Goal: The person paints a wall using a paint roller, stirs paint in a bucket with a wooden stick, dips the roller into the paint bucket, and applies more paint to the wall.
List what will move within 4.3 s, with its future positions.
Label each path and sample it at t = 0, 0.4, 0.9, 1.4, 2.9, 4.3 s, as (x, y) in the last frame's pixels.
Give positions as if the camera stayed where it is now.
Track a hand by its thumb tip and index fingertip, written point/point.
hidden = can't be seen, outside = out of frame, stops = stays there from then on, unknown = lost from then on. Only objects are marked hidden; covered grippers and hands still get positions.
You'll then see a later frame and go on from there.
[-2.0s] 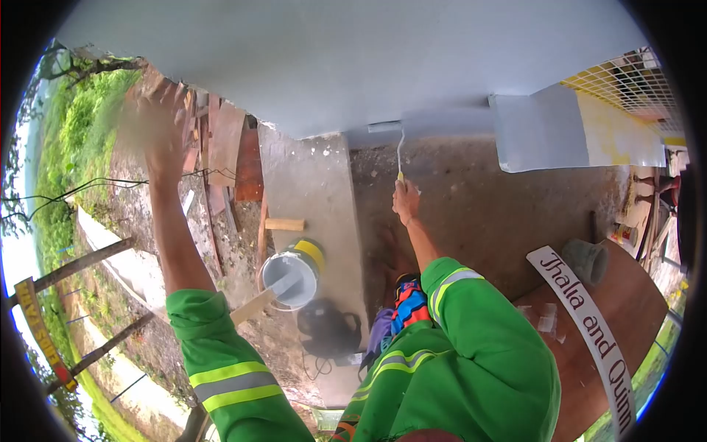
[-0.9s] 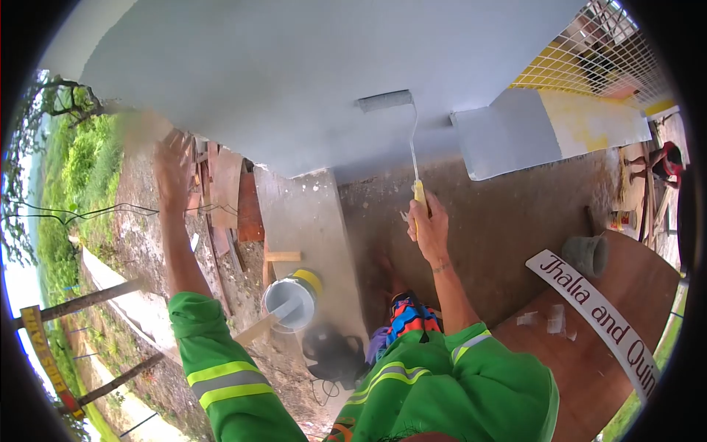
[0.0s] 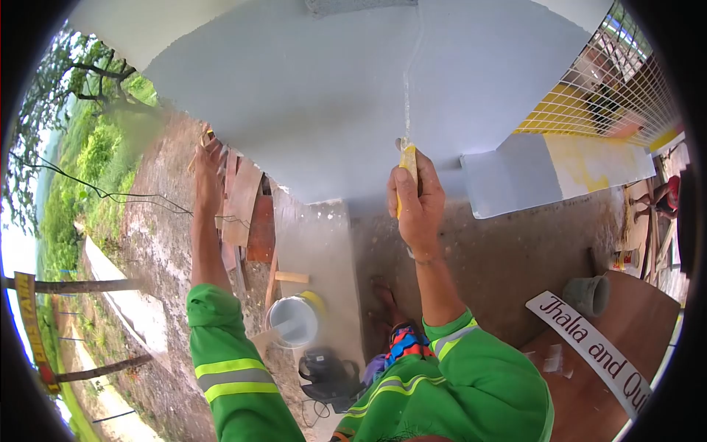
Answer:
paint roller with yellow handle: (407, 99) (377, 133) (349, 164) (384, 143) (442, 247) (407, 223)
left hand: (199, 146)/(217, 139) (198, 148)/(217, 139) (200, 148)/(220, 139) (202, 149)/(219, 139) (374, 261)/(380, 264) (384, 234)/(383, 238)
right hand: (400, 172)/(400, 150) (367, 217)/(368, 200) (344, 221)/(347, 210) (368, 207)/(365, 199) (453, 281)/(455, 283) (406, 242)/(407, 244)

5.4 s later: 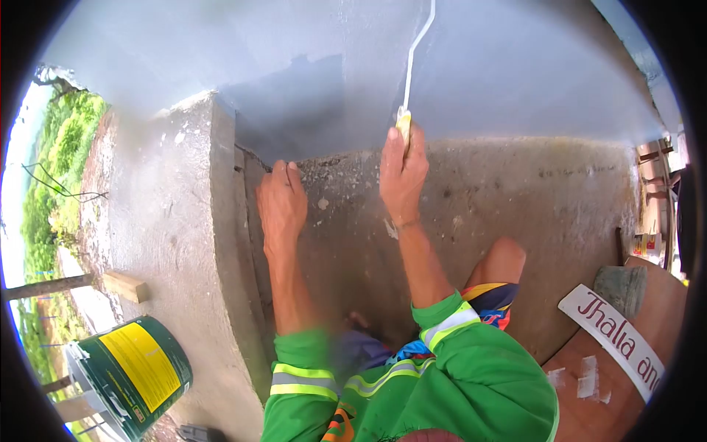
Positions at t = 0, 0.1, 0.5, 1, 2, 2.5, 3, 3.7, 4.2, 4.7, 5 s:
paint roller with yellow handle: (411, 61) (411, 50) (353, 115) (352, 172) (351, 162) (352, 169) (357, 57) (374, 171) (390, 174) (416, 108) (452, 11)
left hand: (293, 164)/(290, 178) (288, 162)/(286, 177) (268, 158)/(274, 167) (270, 161)/(277, 171) (260, 162)/(267, 167) (266, 164)/(271, 170) (266, 160)/(270, 166) (270, 164)/(273, 171) (275, 163)/(276, 169) (283, 158)/(281, 164) (282, 159)/(280, 165)
right hand: (395, 132)/(394, 128) (395, 117)/(389, 109) (351, 180)/(353, 172) (352, 211)/(356, 210) (348, 210)/(352, 207) (349, 211)/(354, 210) (346, 131)/(343, 118) (373, 208)/(377, 210) (391, 202)/(393, 206) (413, 174)/(409, 173) (443, 82)/(434, 71)

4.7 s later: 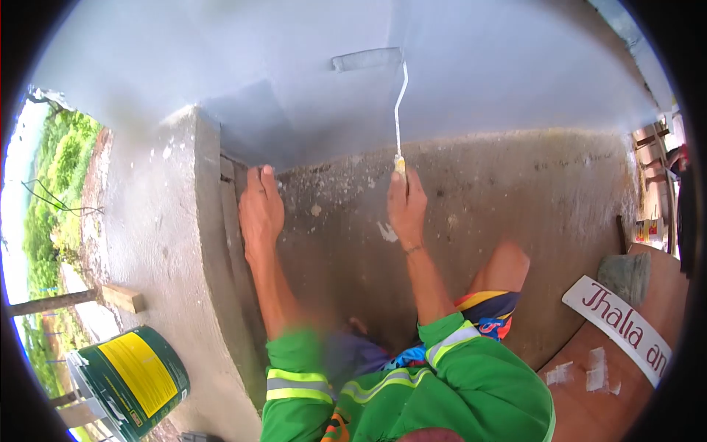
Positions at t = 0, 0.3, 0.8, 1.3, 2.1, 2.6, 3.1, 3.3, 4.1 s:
paint roller with yellow handle: (397, 108) (416, 5) (392, 141) (381, 175) (321, 122) (328, 180) (329, 185) (324, 179) (307, 146)
left hand: (266, 167)/(265, 173) (265, 168)/(265, 174) (263, 169)/(264, 176) (267, 177)/(266, 183) (252, 178)/(255, 183) (250, 186)/(256, 198) (249, 203)/(254, 198) (249, 203)/(253, 195) (256, 208)/(257, 204)
right hand: (397, 175)/(394, 174) (412, 77)/(405, 68) (393, 193)/(395, 191) (383, 206)/(386, 208) (325, 193)/(327, 183) (327, 221)/(334, 215) (327, 218)/(334, 216) (321, 219)/(326, 222) (306, 212)/(309, 207)

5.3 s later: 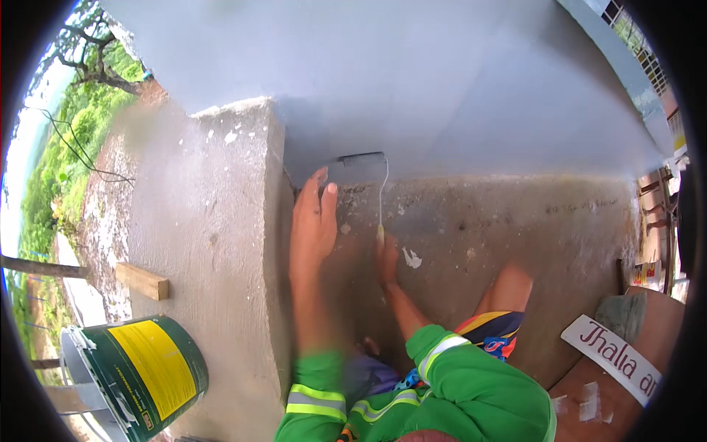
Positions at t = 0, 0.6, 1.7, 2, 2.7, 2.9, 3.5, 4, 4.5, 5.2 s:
paint roller with yellow handle: (381, 193) (449, 29) outside (479, 99) (447, 148) (430, 178) (415, 201) (436, 141) (376, 149) (354, 117)
left hand: (330, 185)/(321, 170) (325, 187)/(318, 176) (324, 190)/(316, 180) (327, 190)/(319, 180) (333, 192)/(321, 183) (334, 192)/(321, 182) (334, 192)/(316, 184) (326, 187)/(310, 180) (319, 190)/(316, 194) (317, 204)/(317, 219)
right hand: (378, 236)/(381, 233) (437, 94)/(419, 88) (520, 56)/(499, 53) (468, 155)/(456, 156) (439, 195)/(431, 197) (426, 219)/(422, 226) (415, 231)/(415, 234) (423, 200)/(416, 197) (364, 207)/(363, 205) (341, 179)/(346, 167)

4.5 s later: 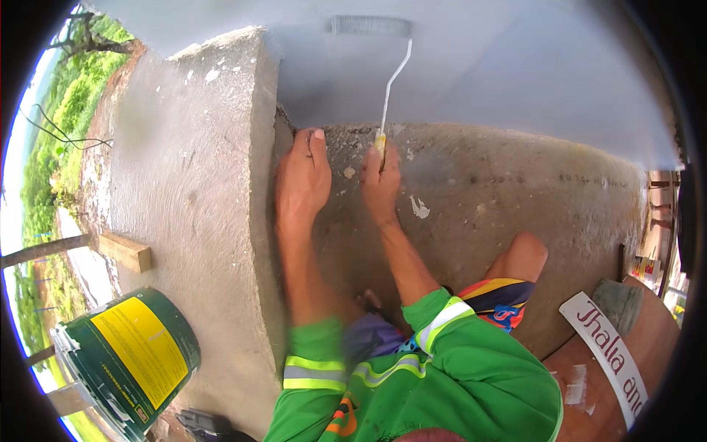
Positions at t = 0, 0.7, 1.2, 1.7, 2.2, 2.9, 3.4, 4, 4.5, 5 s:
paint roller with yellow handle: (389, 86) (364, 47) (361, 129) (355, 143) (356, 135) (361, 115) outside (469, 29) (465, 216) hidden
left hand: (318, 131)/(316, 135) (316, 148)/(317, 164) (339, 157)/(337, 172) (367, 176)/(356, 185) (362, 175)/(353, 184) (325, 162)/(325, 176) (322, 160)/(324, 171) (345, 155)/(334, 161) (419, 262)/(412, 262) unknown
right hand: (372, 151)/(370, 149) (346, 118)/(352, 104) (348, 185)/(355, 177) (351, 183)/(357, 176) (350, 186)/(355, 179) (347, 179)/(352, 172) (341, 80)/(342, 62) (429, 103)/(422, 91) (474, 268)/(458, 278) unknown

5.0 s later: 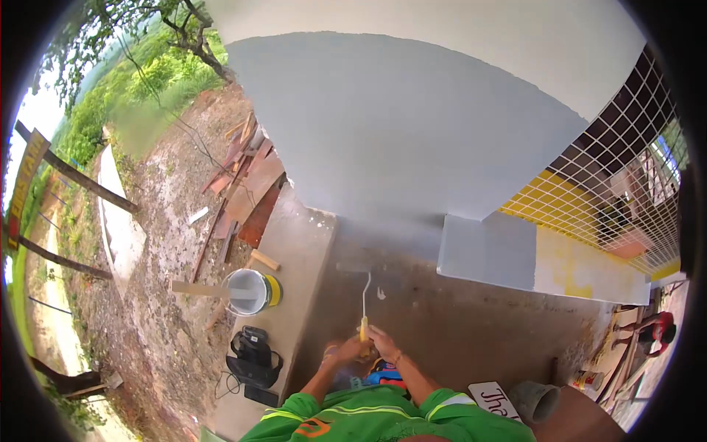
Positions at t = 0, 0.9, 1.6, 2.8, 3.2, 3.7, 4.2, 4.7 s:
paint roller with yellow handle: (365, 301) (205, 339) (157, 249) (181, 296) (182, 307) (188, 309) (192, 312) (201, 284)
wooden stirring stick: (212, 291) (212, 291) (239, 303) (252, 310) (245, 313) (241, 302) (228, 298) (250, 285)
left hand: (370, 343)/(372, 341) (228, 385)/(223, 382) (179, 286)/(180, 289) (203, 330)/(205, 334) (205, 337)/(206, 336) (209, 338)/(210, 337) (215, 339)/(214, 341) (224, 303)/(222, 309)
right hand: (367, 329)/(358, 332) (237, 302)/(235, 286) (228, 310)/(220, 300) (229, 309)/(226, 305) (222, 309)/(223, 305) (227, 304)/(220, 294) (210, 292)/(210, 286) (231, 285)/(224, 275)

